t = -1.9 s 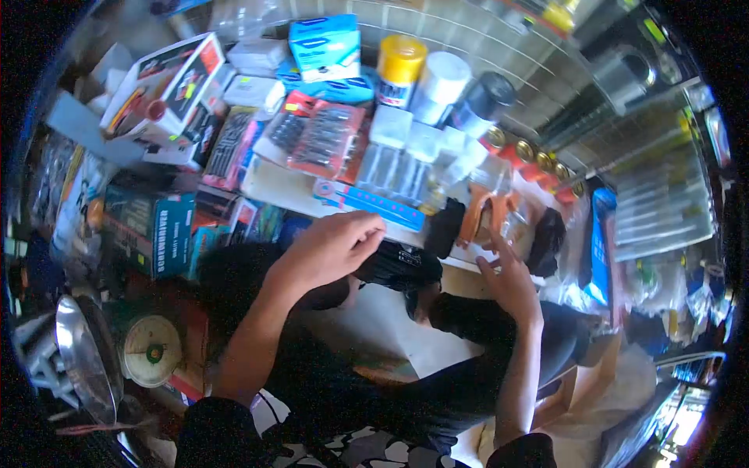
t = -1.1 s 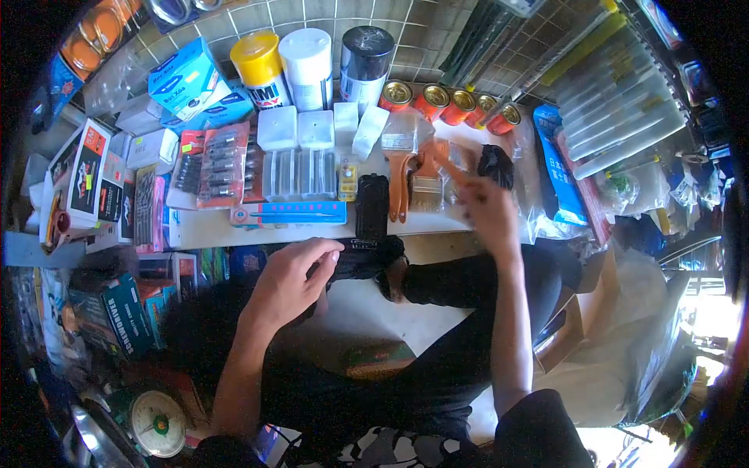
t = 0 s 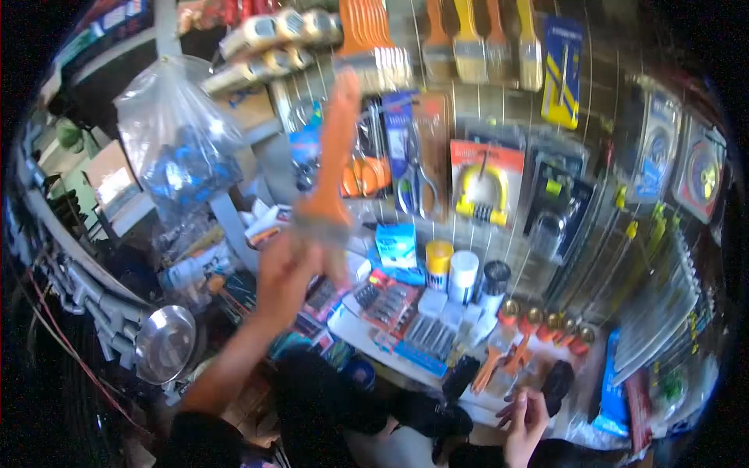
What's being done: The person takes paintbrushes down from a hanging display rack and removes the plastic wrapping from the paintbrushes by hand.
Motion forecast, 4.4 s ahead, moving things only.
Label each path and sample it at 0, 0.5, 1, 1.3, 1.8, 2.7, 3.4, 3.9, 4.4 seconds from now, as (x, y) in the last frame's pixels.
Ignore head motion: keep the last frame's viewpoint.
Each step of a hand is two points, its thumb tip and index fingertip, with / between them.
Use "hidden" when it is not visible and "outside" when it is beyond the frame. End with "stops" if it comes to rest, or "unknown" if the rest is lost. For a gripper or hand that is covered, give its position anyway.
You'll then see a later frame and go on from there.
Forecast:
wide orange-handled paintbrush: (328, 193) (350, 39) (352, 36) (330, 20) (365, 35) (346, 25) (355, 25) (345, 16) (354, 17)
left hand: (319, 245)/(333, 245) (335, 67)/(356, 97) (336, 58)/(359, 79) (325, 51)/(352, 64) (349, 67)/(375, 80) (340, 56)/(365, 66) (351, 54)/(373, 67) (335, 44)/(355, 57) (336, 43)/(360, 58)
right hand: (524, 395)/(515, 392) (513, 399)/(510, 392) (496, 401)/(490, 396) (489, 403)/(485, 399) (485, 403)/(482, 399) (476, 406)/(474, 401) stops

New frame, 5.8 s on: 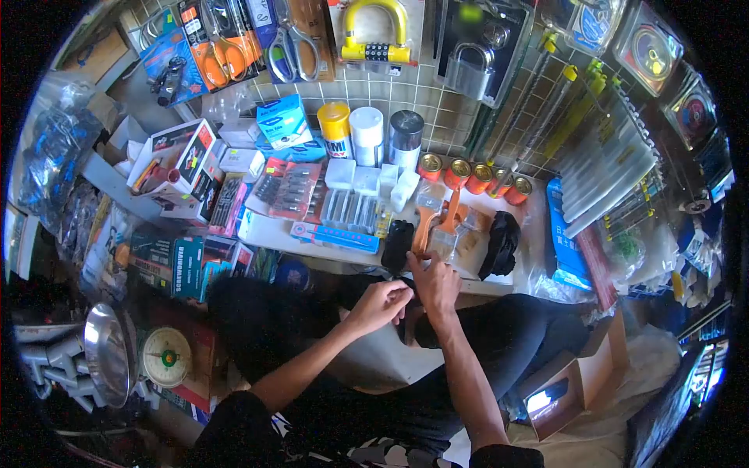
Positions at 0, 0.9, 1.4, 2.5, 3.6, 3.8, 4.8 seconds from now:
orange-handled paintbrush in clear sleeve: (426, 216) (454, 184) (309, 79) hidden hidden hidden hidden
orange-handled paintbrush in clear sleeve: hidden (453, 208) (288, 152) (180, 1) (148, 66) (139, 76) (147, 72)
left hand: (412, 293)/(411, 300) (373, 278)/(383, 281) (274, 148)/(338, 92) (164, 30)/(198, 21) (135, 88)/(164, 79) (126, 95)/(153, 83) (134, 94)/(157, 82)
right hand: (411, 256)/(427, 258) (479, 217)/(485, 215) (303, 58)/(315, 7) unknown

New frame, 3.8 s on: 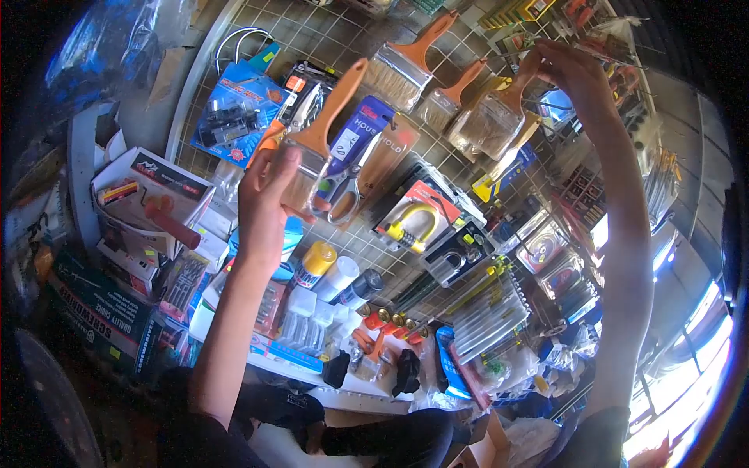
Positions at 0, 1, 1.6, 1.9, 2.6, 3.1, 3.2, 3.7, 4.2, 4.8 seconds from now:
orange-handled paintbrush in clear sleeve: (501, 109) (492, 102) (502, 106) (489, 103) (455, 94) stops
orange-handled paintbrush in clear sleeve: (311, 143) (317, 150) (315, 150) (312, 147) (342, 152) (485, 102) (488, 98) (480, 109) (496, 98) (509, 90)
left hand: (295, 149)/(302, 159) (294, 154)/(304, 161) (291, 156)/(301, 161) (291, 153)/(300, 160) (326, 169)/(328, 163) (366, 199)/(364, 195) (363, 196)/(362, 196) (358, 197)/(358, 196) (362, 203)/(362, 202) (358, 203)/(359, 203)
right hand: (547, 49)/(534, 42) (542, 51)/(532, 44) (542, 43)/(536, 37) (531, 55)/(529, 47) (531, 65)/(535, 52) (497, 102)/(482, 106) (501, 96)/(487, 98) (491, 107)/(483, 114) (508, 97)/(497, 104) (526, 85)/(499, 90)

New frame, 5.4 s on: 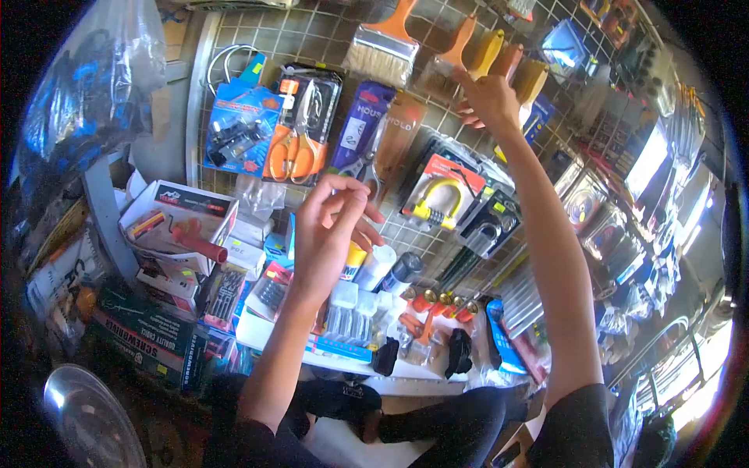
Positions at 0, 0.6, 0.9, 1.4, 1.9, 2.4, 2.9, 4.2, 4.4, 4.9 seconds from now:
medium orange-handled paintbrush: (424, 339) (424, 339) (424, 334) (508, 231) (492, 46) (487, 48) (453, 62) stops
small orange-handled paintbrush: (412, 325) (412, 325) (412, 325) (412, 325) (412, 325) (412, 325) (412, 325) (431, 330) (443, 336) (516, 97)
left hand: (363, 194)/(366, 192) (348, 191)/(354, 183) (368, 199)/(370, 192) (361, 192)/(361, 193) (328, 181)/(332, 179) (342, 186)/(344, 185) (355, 195)/(358, 193) (357, 197)/(361, 189) (348, 192)/(351, 188) (338, 189)/(341, 184)
right hand: (460, 71)/(467, 96) (421, 356)/(423, 355) (420, 341)/(434, 338) (505, 240)/(508, 224) (495, 49)/(499, 47) (495, 45)/(488, 44) (457, 60)/(454, 74) (427, 341)/(435, 328) (442, 335)/(445, 332) (530, 95)/(535, 70)

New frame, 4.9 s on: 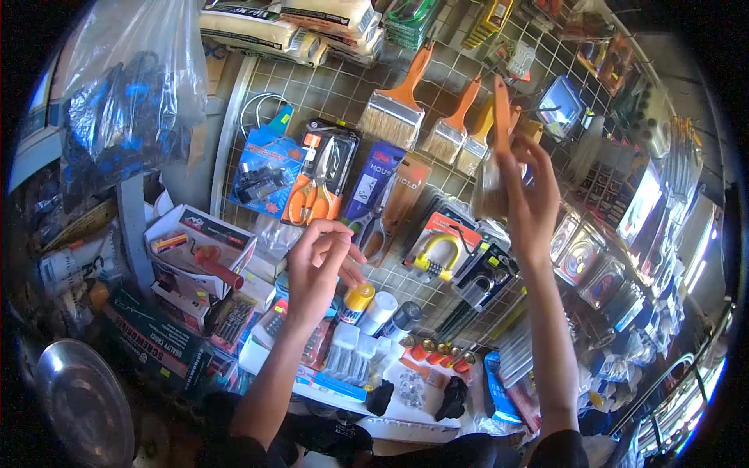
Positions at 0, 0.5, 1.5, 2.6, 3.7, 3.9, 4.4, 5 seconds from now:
small orange-handled paintbrush: (499, 161) (484, 123) (483, 130) hidden hidden hidden hidden hidden
orange-handled paintbrush in shiny wrap: (431, 376) (431, 376) (431, 376) (432, 373) (518, 263) (515, 154) (489, 130) (491, 124)
left hand: (346, 237)/(349, 234) (338, 230)/(345, 231) (342, 232)/(348, 233) (303, 225)/(315, 214) (296, 216)/(312, 218) (294, 213)/(307, 216) (301, 212)/(313, 219) (304, 215)/(316, 225)
right hand: (510, 159)/(518, 135) (510, 121)/(512, 107) (503, 120)/(506, 108) (431, 383)/(443, 368) (520, 283)/(517, 279) (519, 172)/(510, 173) (495, 150)/(485, 154) (494, 142)/(483, 147)

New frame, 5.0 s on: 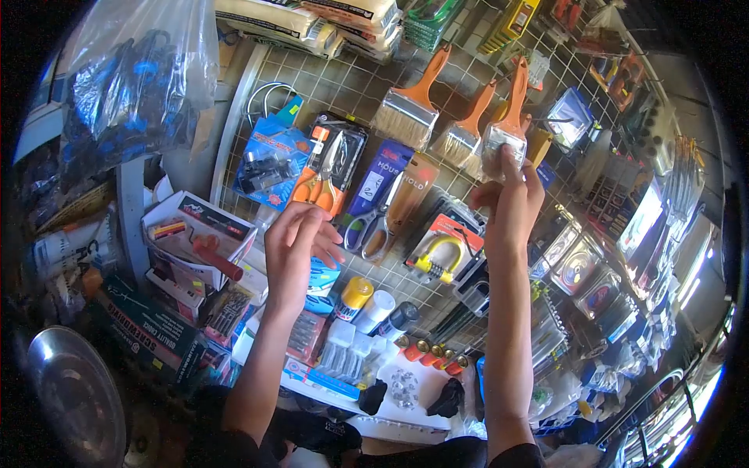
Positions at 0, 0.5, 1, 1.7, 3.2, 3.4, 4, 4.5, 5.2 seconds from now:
wide orange-handled paintbrush: (412, 101) (412, 101) (412, 101) (416, 101) (412, 92) (424, 88) (466, 207) (398, 335) (356, 326)
orange-handled paintbrush in shiny wrap: (508, 131) (493, 124) (470, 127) (476, 111) hidden hidden hidden hidden hidden
left hand: (314, 209)/(325, 220) (326, 216)/(336, 228) (332, 226)/(344, 230) (268, 206)/(285, 214) (233, 233)/(267, 228) (223, 367)/(275, 328) (427, 456)/(450, 448) (386, 359)/(384, 345) (363, 350)/(352, 329)
right hand: (510, 149)/(497, 153) (498, 137)/(490, 149) (456, 157)/(472, 165) (403, 70)/(410, 94) (431, 49)/(428, 60) (454, 45)/(441, 55) (504, 157)/(515, 140) (418, 323)/(423, 311) (445, 393)/(448, 383)

